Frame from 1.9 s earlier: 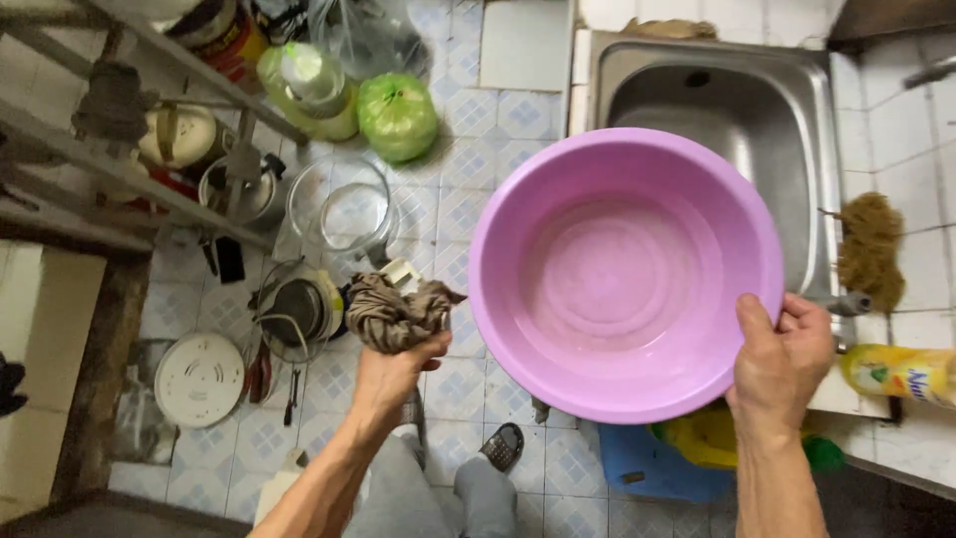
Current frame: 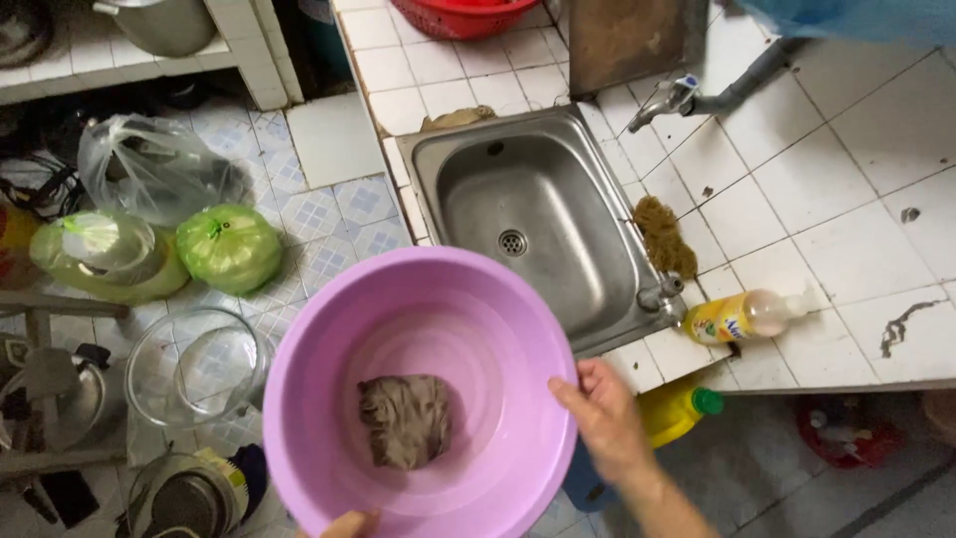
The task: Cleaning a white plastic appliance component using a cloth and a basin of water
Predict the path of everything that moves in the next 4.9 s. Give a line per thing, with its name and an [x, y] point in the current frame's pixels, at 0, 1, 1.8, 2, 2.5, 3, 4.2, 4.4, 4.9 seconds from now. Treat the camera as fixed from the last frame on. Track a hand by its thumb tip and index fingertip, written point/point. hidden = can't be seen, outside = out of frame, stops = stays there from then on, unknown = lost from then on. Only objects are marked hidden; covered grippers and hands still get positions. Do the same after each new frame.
pink plastic basin: [421, 396] [591, 215] [574, 204] [572, 205] [563, 214] [558, 221] [529, 292] [489, 323] [399, 433]
brown cloth: [405, 420] [560, 238] [550, 230] [547, 232] [539, 239] [535, 247] [522, 263] [498, 321] [405, 469]
metal tap with lever: [675, 96] [679, 99] [685, 100] [686, 99] [685, 101] [683, 94] [658, 122] [658, 122] hidden
left hand: [365, 491]/[352, 487] [563, 264]/[541, 247] [550, 267]/[536, 256] [555, 268]/[540, 256] [542, 275]/[523, 266] [536, 280]/[520, 270] [480, 396]/[472, 379] [432, 433]/[426, 404] outside/[315, 525]
right hand: [552, 384]/[557, 377] [695, 109]/[671, 92] [710, 116]/[677, 73] [711, 118]/[679, 75] [708, 121]/[682, 75] [675, 114]/[680, 75] [532, 281]/[530, 253] [495, 369]/[503, 325] [389, 488]/[407, 461]

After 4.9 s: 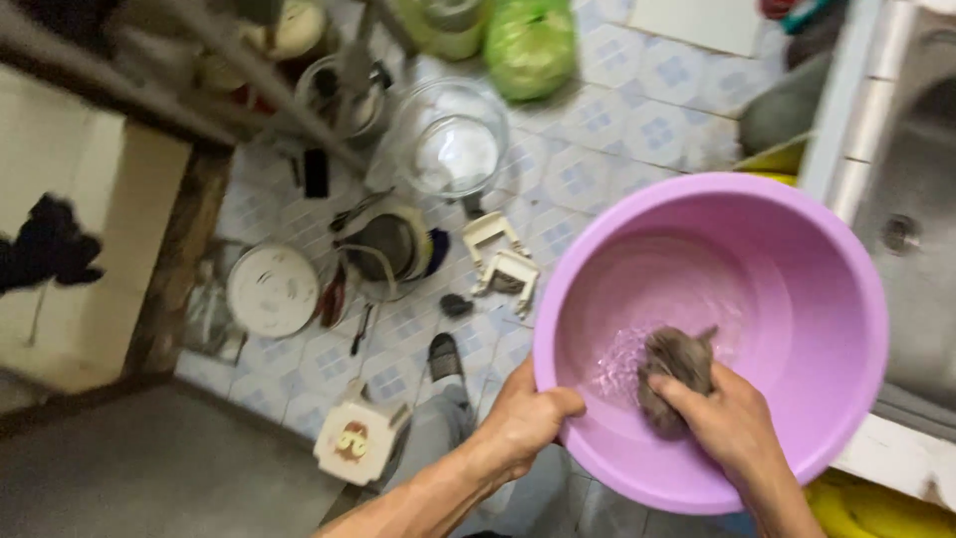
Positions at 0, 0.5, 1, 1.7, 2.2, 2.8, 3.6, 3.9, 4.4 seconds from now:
pink plastic basin: [710, 342] [608, 347] [544, 327] [524, 331] [528, 346] [533, 347] [527, 355] stops
brown cloth: [675, 374] [585, 378] [540, 380] [522, 369] [521, 370] [540, 349] [527, 350] [533, 347] [532, 367]
left hand: [576, 410]/[580, 355] [509, 422]/[509, 362] [460, 368]/[465, 314] [464, 334]/[474, 311] [478, 344]/[490, 325] [492, 334]/[499, 328] [494, 335]/[498, 327] [490, 347]/[499, 333] [522, 362]/[532, 360]
right hand: [658, 379]/[669, 365] [584, 405]/[597, 371] [535, 398]/[550, 386] [523, 376]/[537, 372] [519, 373]/[530, 377] [536, 354]/[555, 355] [518, 358]/[533, 351] [525, 357]/[543, 355] [541, 375]/[542, 368]

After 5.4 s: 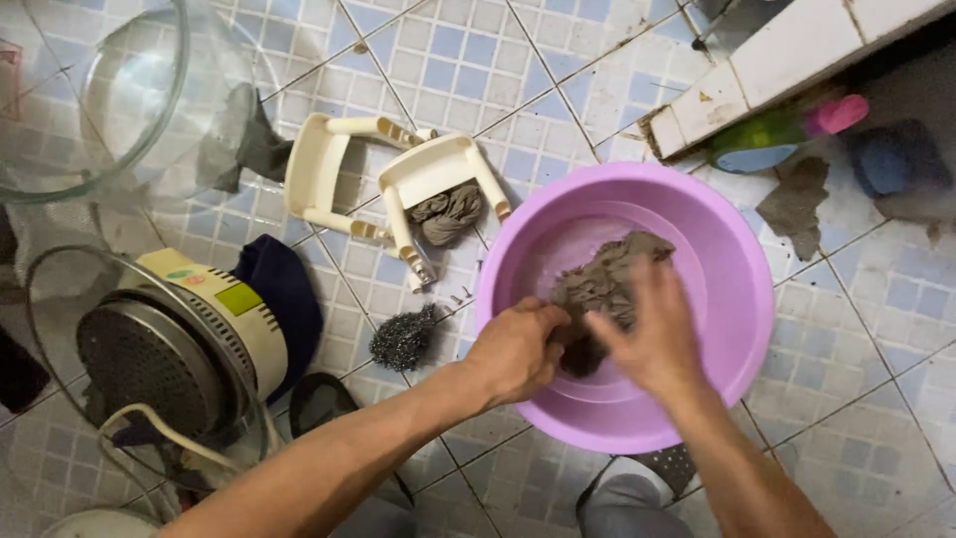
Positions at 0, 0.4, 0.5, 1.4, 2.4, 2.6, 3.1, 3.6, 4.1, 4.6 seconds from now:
brown cloth: [605, 291] [602, 289] [626, 287] [648, 266] [645, 257] stops
gray-brown cloth: [447, 214] [467, 203] [469, 206] [469, 208] [562, 296] [562, 322] [582, 322] [657, 295] [652, 278] [651, 282]
white plastic U-shaped appliance handle: [433, 175] [433, 175] [433, 175] [433, 175] [433, 175] [427, 172] [428, 167] [430, 134] [581, 234] [602, 277]
left hand: [554, 351]/[564, 326] [458, 220]/[461, 209] [461, 220]/[462, 205] [458, 219]/[451, 214] [414, 269]/[398, 269] [422, 251]/[410, 258] [427, 229]/[424, 244] [456, 243]/[417, 236] [572, 357]/[536, 332] [607, 390]/[571, 377]
right hand: [591, 325]/[627, 265] [617, 318]/[618, 294] [648, 295]/[654, 266] [636, 308]/[660, 263] [575, 335]/[568, 289] [561, 346]/[559, 297] [572, 319]/[584, 294] [689, 271]/[652, 245] [667, 303]/[669, 248] [633, 285]/[678, 268]

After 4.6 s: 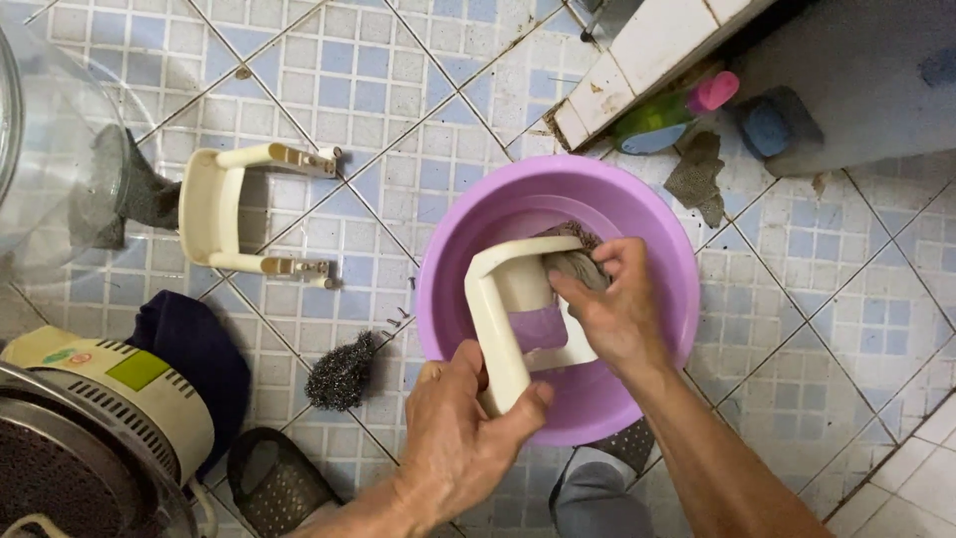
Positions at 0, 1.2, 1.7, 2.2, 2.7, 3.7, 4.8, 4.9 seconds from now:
gray-brown cloth: [575, 272] [570, 270] [604, 275] [502, 298] [596, 265] [633, 324] [606, 305] [587, 320]
white plastic U-shaped appliance handle: [518, 279] [503, 313] [505, 315] [485, 337] [519, 307] [566, 310] [503, 273] [484, 265]
left hand: [541, 393]/[507, 385] [497, 342]/[502, 330] [488, 335]/[497, 314] [510, 338]/[528, 328] [511, 348]/[511, 291] [564, 375]/[555, 312] [508, 331]/[517, 281] [479, 314]/[493, 286]
right hand: [555, 279]/[596, 255] [546, 286]/[548, 261] [595, 283]/[582, 238] [513, 305]/[498, 269] [595, 238]/[587, 221] [616, 320]/[631, 290] [616, 266]/[605, 257] [582, 280]/[574, 273]

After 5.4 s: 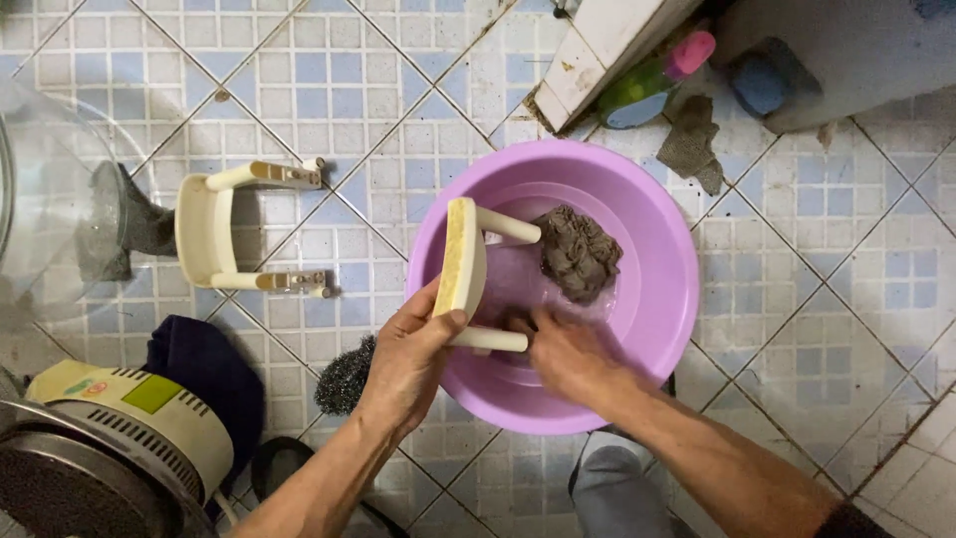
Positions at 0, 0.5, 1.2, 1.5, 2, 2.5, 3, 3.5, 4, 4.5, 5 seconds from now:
gray-brown cloth: [518, 329] [500, 327] [536, 310] [563, 311] [531, 298] [513, 319] [502, 336] [525, 279] [536, 277] [524, 282] [543, 282]
white plastic U-shaped appliance handle: [465, 266] [487, 261] [471, 262] [472, 271] [486, 285] [480, 285] [485, 278] [487, 289] [493, 291] [485, 288] [435, 272]
left hand: [465, 319]/[457, 273] [490, 303]/[490, 277] [477, 314]/[463, 267] [475, 313]/[466, 279] [499, 314]/[480, 273] [499, 314]/[478, 272] [500, 318]/[478, 277] [492, 323]/[473, 281] [489, 328]/[476, 280] [495, 323]/[477, 275] [407, 286]/[425, 257]
right hand: [537, 361]/[524, 312] [489, 334]/[483, 304] [555, 338]/[540, 312] [564, 336]/[552, 299] [518, 280]/[518, 252] [506, 347]/[500, 303] [502, 334]/[488, 319] [523, 282]/[531, 272] [525, 276]/[537, 261] [504, 306]/[504, 287] [555, 286]/[552, 267]

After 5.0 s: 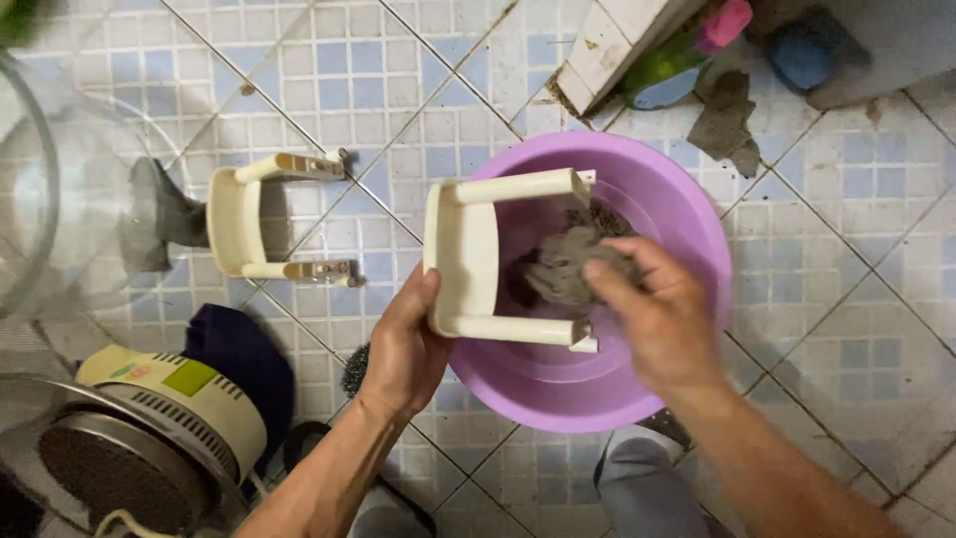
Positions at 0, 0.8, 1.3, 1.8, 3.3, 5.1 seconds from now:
gray-brown cloth: [575, 269] [643, 245] [636, 244] [634, 249] [621, 269] hidden
white plastic U-shaped appliance handle: [463, 260] [453, 252] [473, 268] [467, 271] [454, 273] [367, 333]
left hand: [435, 274]/[453, 244] [412, 235]/[452, 251] [439, 251]/[476, 276] [425, 262]/[465, 279] [436, 276]/[446, 264] [360, 400]/[377, 325]
right hand: [588, 273]/[584, 253] [692, 234]/[682, 209] [663, 216]/[677, 191] [638, 274]/[647, 203] [573, 354]/[552, 325] [580, 324]/[547, 282]

